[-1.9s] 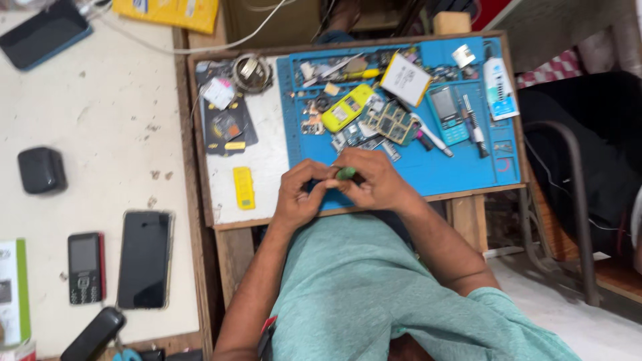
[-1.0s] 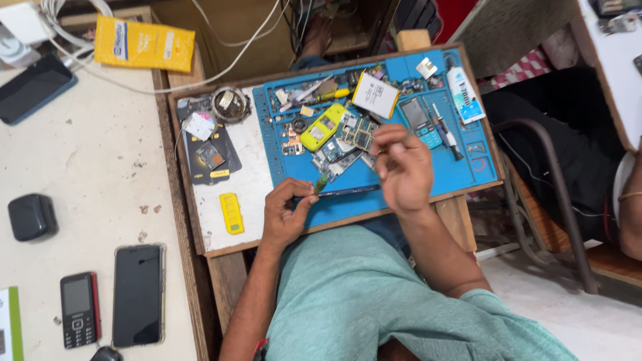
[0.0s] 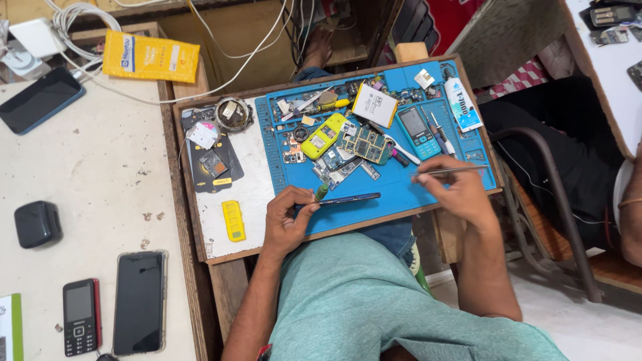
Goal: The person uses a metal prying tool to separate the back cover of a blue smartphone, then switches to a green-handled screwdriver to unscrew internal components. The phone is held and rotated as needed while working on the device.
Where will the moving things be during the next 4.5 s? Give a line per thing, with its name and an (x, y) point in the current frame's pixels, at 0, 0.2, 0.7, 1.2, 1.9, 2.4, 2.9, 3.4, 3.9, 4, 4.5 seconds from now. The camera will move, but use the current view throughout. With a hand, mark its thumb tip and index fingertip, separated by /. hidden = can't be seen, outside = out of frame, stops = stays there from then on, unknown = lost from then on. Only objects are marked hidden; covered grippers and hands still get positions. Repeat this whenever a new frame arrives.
green-handled screwdriver: (321, 192) (322, 194) (339, 201) (340, 202) stops
metal tweezers (prying tool): (451, 171) (446, 175) (377, 195) (374, 199) stops
left hand: (318, 204)/(314, 204) (317, 203)/(314, 202) (329, 210)/(324, 209) stops
right hand: (419, 178)/(419, 171) (418, 175)/(418, 166) (355, 202)/(364, 193) (352, 205)/(360, 198) stops

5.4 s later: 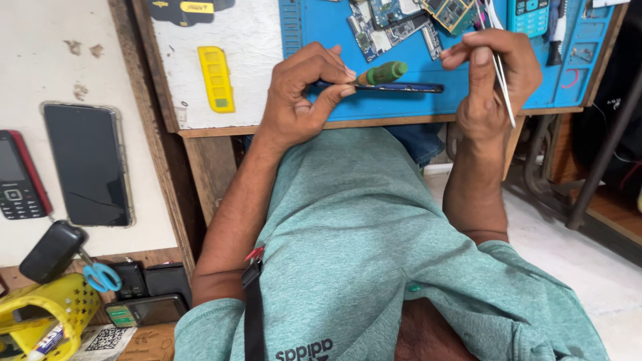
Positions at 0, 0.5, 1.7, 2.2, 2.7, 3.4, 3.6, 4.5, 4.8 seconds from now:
blue smartphone: (386, 87) (388, 87) (365, 89) (364, 88) (357, 88) (358, 88) (358, 89) (353, 83) (351, 82)
green-handled screwdriver: (380, 74) (376, 76) (388, 73) (391, 76) (396, 73) (399, 78) (401, 79) (409, 61) (411, 57)
metal tweezers (prying tool): (501, 80) (457, 59) (399, 123) stops
left hand: (353, 88)/(347, 84) (354, 87)/(348, 85) (351, 89)/(347, 85) (354, 91)/(348, 88) (352, 95)/(350, 80) (353, 96)/(344, 78) (354, 96)/(345, 78) (349, 87)/(345, 69) (332, 88)/(344, 69)
right hand: (476, 45)/(468, 37) (498, 66)/(483, 34) (351, 89)/(369, 74) (352, 89)/(367, 77) (355, 83)/(370, 73) (354, 89)/(373, 77) (353, 88)/(376, 78) (361, 73)/(376, 59) (362, 70)/(375, 52)

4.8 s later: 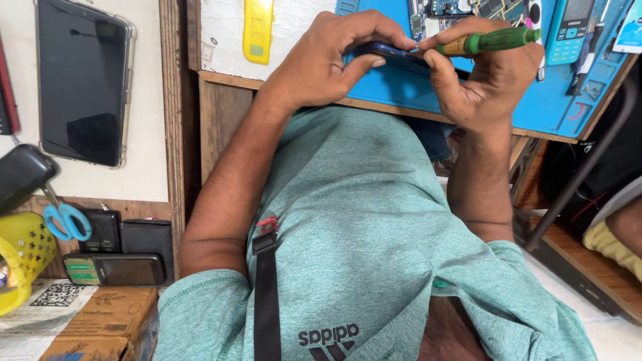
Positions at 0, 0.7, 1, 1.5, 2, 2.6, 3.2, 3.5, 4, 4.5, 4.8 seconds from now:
green-handled screwdriver: (483, 42) (484, 27) (488, 10) (470, 2) outside outside hidden hidden hidden outside outside
left hand: (383, 59)/(406, 40) (375, 51)/(394, 36) (378, 48)/(395, 28) (379, 44)/(397, 18) (378, 40)/(395, 14) (376, 41)/(395, 12) (381, 37)/(395, 12) (381, 34)/(395, 9) (378, 38)/(396, 13) stops
right hand: (427, 45)/(446, 29) (423, 33)/(440, 18) (427, 26)/(442, 9) (428, 16)/(449, 1) (431, 2)/outside (434, 5)/outside (432, 3)/outside (438, 2)/outside (432, 5)/outside (432, 5)/outside (434, 4)/outside

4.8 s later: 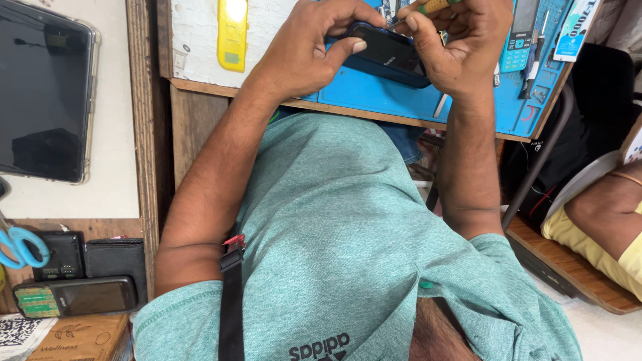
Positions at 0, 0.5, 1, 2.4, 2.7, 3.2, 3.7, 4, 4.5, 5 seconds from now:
green-handled screwdriver: (434, 5) (436, 6) (435, 6) outside (455, 0) (453, 4) (450, 5) (451, 8) (449, 12) (448, 13)
left hand: (363, 45)/(378, 21) (362, 46)/(378, 24) (364, 46)/(378, 22) (364, 47)/(381, 27) (364, 47)/(381, 27) (365, 48)/(381, 28) (363, 51)/(380, 29) (362, 52)/(378, 30) stops
right hand: (414, 14)/outside (414, 17)/outside (413, 19)/outside (409, 16)/outside (409, 16)/outside (409, 19)/(423, 1) (409, 21)/(421, 7) (409, 22)/(419, 12) stops

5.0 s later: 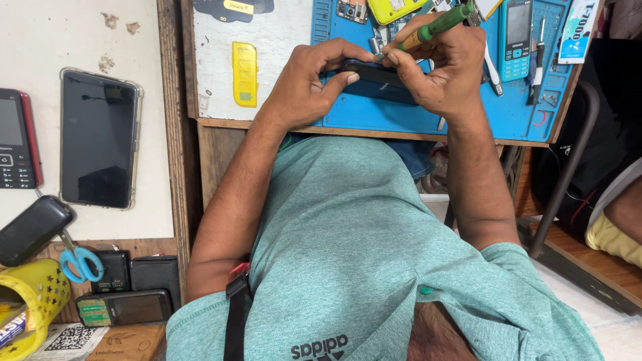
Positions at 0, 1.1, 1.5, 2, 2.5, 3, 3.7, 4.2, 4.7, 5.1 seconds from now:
blue smartphone: (382, 81) (380, 84) (384, 78) (382, 81) (383, 84) (380, 82) (379, 75) (370, 70) stops
left hand: (356, 78)/(368, 59) (354, 80)/(368, 61) (355, 77)/(369, 55) (353, 78)/(366, 59) (355, 80)/(369, 61) (352, 79)/(365, 59) (360, 69)/(375, 50) (352, 67)/(365, 47) stops
right hand: (391, 49)/(398, 38) (392, 51)/(398, 41) (396, 49)/(402, 38) (391, 52)/(399, 42) (394, 53)/(400, 45) (393, 54)/(399, 47) (404, 54)/(414, 35) (407, 54)/(416, 36) (404, 54)/(411, 35) (403, 53)/(411, 35)

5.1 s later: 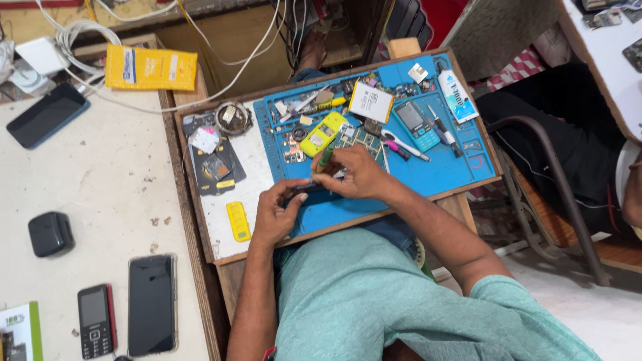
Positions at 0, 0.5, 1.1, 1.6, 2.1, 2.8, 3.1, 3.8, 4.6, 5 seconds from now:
blue smartphone: (317, 192) (315, 191) (317, 192) (321, 197) (322, 199) (321, 197) (321, 197) (321, 196) (329, 205) (327, 206)
green-handled screwdriver: (324, 159) (322, 160) (325, 162) (328, 166) (330, 165) (331, 166) (332, 165) (331, 164) (359, 191) (355, 196)
left hand: (305, 194)/(307, 181) (305, 195)/(307, 181) (305, 197)/(308, 182) (306, 202)/(307, 187) (308, 203)/(308, 189) (309, 203)/(309, 189) (309, 204)/(309, 190) (309, 203)/(309, 189) (322, 214)/(316, 205) (323, 213)/(317, 206)
right hand: (315, 177)/(315, 167) (316, 178)/(316, 168) (315, 179)/(317, 168) (314, 182)/(316, 175) (316, 180)/(321, 176) (317, 181)/(320, 175) (318, 181)/(320, 175) (320, 178)/(319, 171) (337, 203)/(339, 192) (330, 208)/(334, 196)

